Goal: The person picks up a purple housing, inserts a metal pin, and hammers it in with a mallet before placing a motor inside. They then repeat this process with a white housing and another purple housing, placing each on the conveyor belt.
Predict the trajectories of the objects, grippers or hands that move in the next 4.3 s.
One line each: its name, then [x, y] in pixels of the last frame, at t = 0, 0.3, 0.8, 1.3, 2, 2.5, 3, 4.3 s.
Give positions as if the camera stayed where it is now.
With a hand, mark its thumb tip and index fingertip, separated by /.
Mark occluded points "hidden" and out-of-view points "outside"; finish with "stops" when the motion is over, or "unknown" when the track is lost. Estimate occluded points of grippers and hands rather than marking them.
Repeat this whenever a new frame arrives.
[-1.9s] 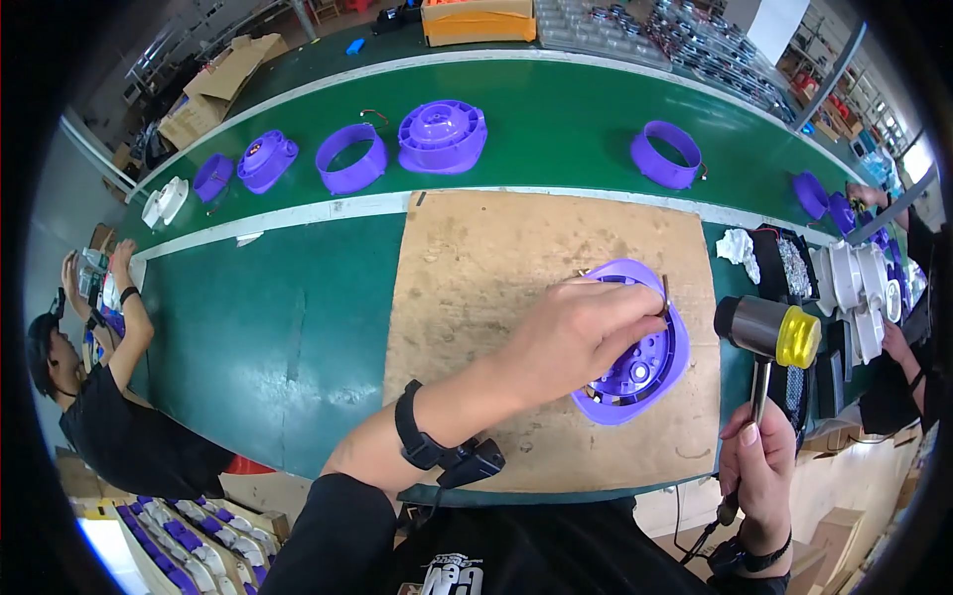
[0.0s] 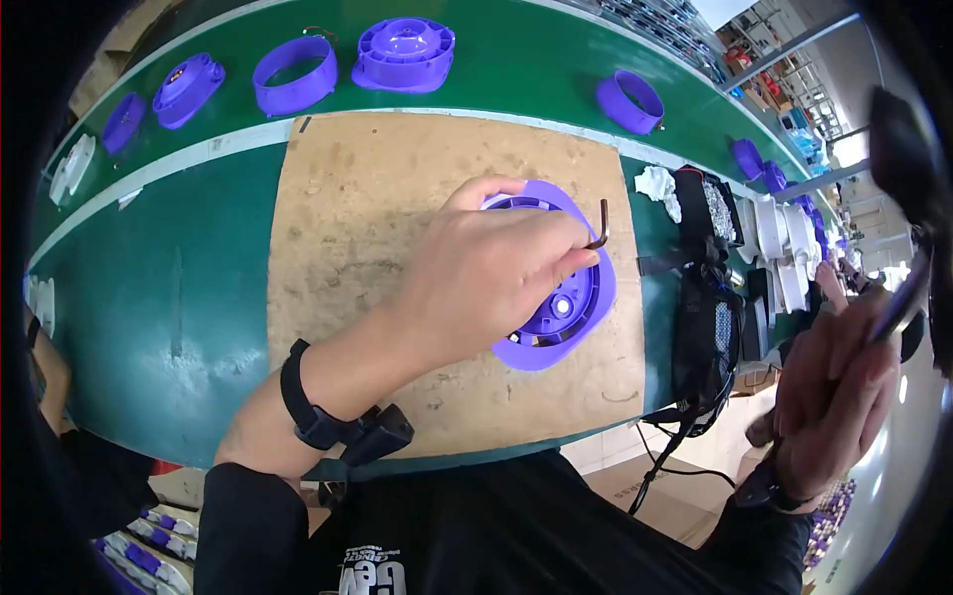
purple plastic housing: [551, 283] [551, 283] [551, 283] [551, 283] [560, 263] [668, 215] [495, 119] [582, 163]
black and yellow mallet: [911, 231] [918, 323] [811, 185] [632, 198] stops
L-shaped metal hex key: [600, 238] [601, 237] [565, 159] [435, 154] [336, 188] stops
small green motor with wires: hidden hidden hidden hidden hidden hidden [501, 297] [536, 152]
left hand: [576, 262]/[571, 251] [581, 261]/[576, 250] [551, 204]/[551, 196] [420, 173]/[418, 166] [478, 195]/[473, 218] [418, 36]/[497, 70] [391, 100]/[396, 32] [451, 171]/[448, 114]
right hand: [856, 341]/[804, 297] [869, 355]/[823, 357] [794, 252]/[767, 270] [640, 233]/[650, 227] [626, 239]/[599, 262] [621, 324]/[683, 300] [546, 263]/[555, 254] [492, 273]/[582, 101]

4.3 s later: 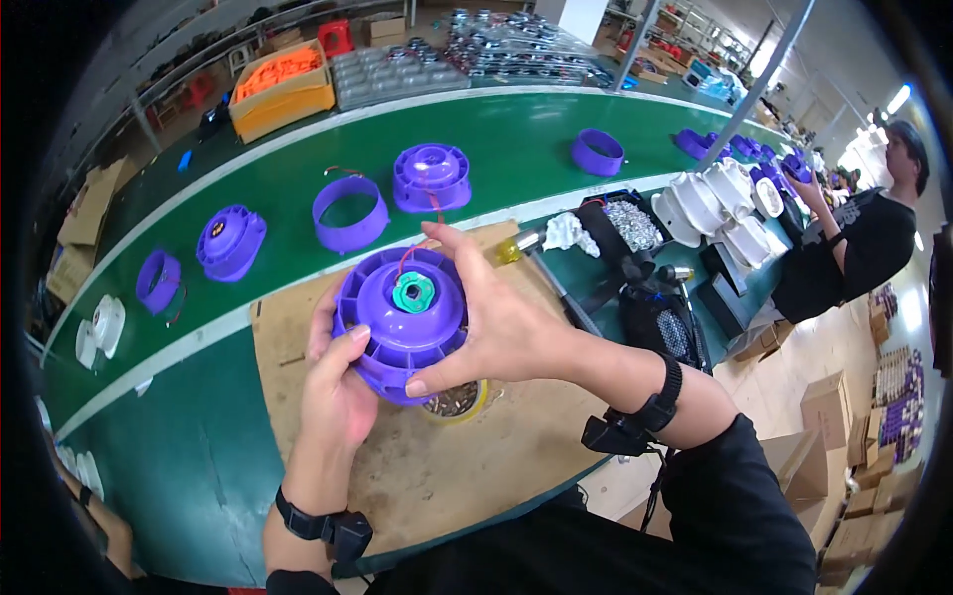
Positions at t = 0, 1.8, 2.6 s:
purple plastic housing: [405, 320] [571, 153] [571, 153]
small green motor with wires: [412, 292] [567, 137] [567, 137]
purple housing with dark motor: [231, 242] [257, 223] [287, 209]
left hand: [364, 329]/[354, 278] [280, 260]/[268, 242] [285, 255]/[288, 252]
right hand: [419, 388]/[441, 224] [529, 287]/[530, 270] [531, 307]/[531, 298]

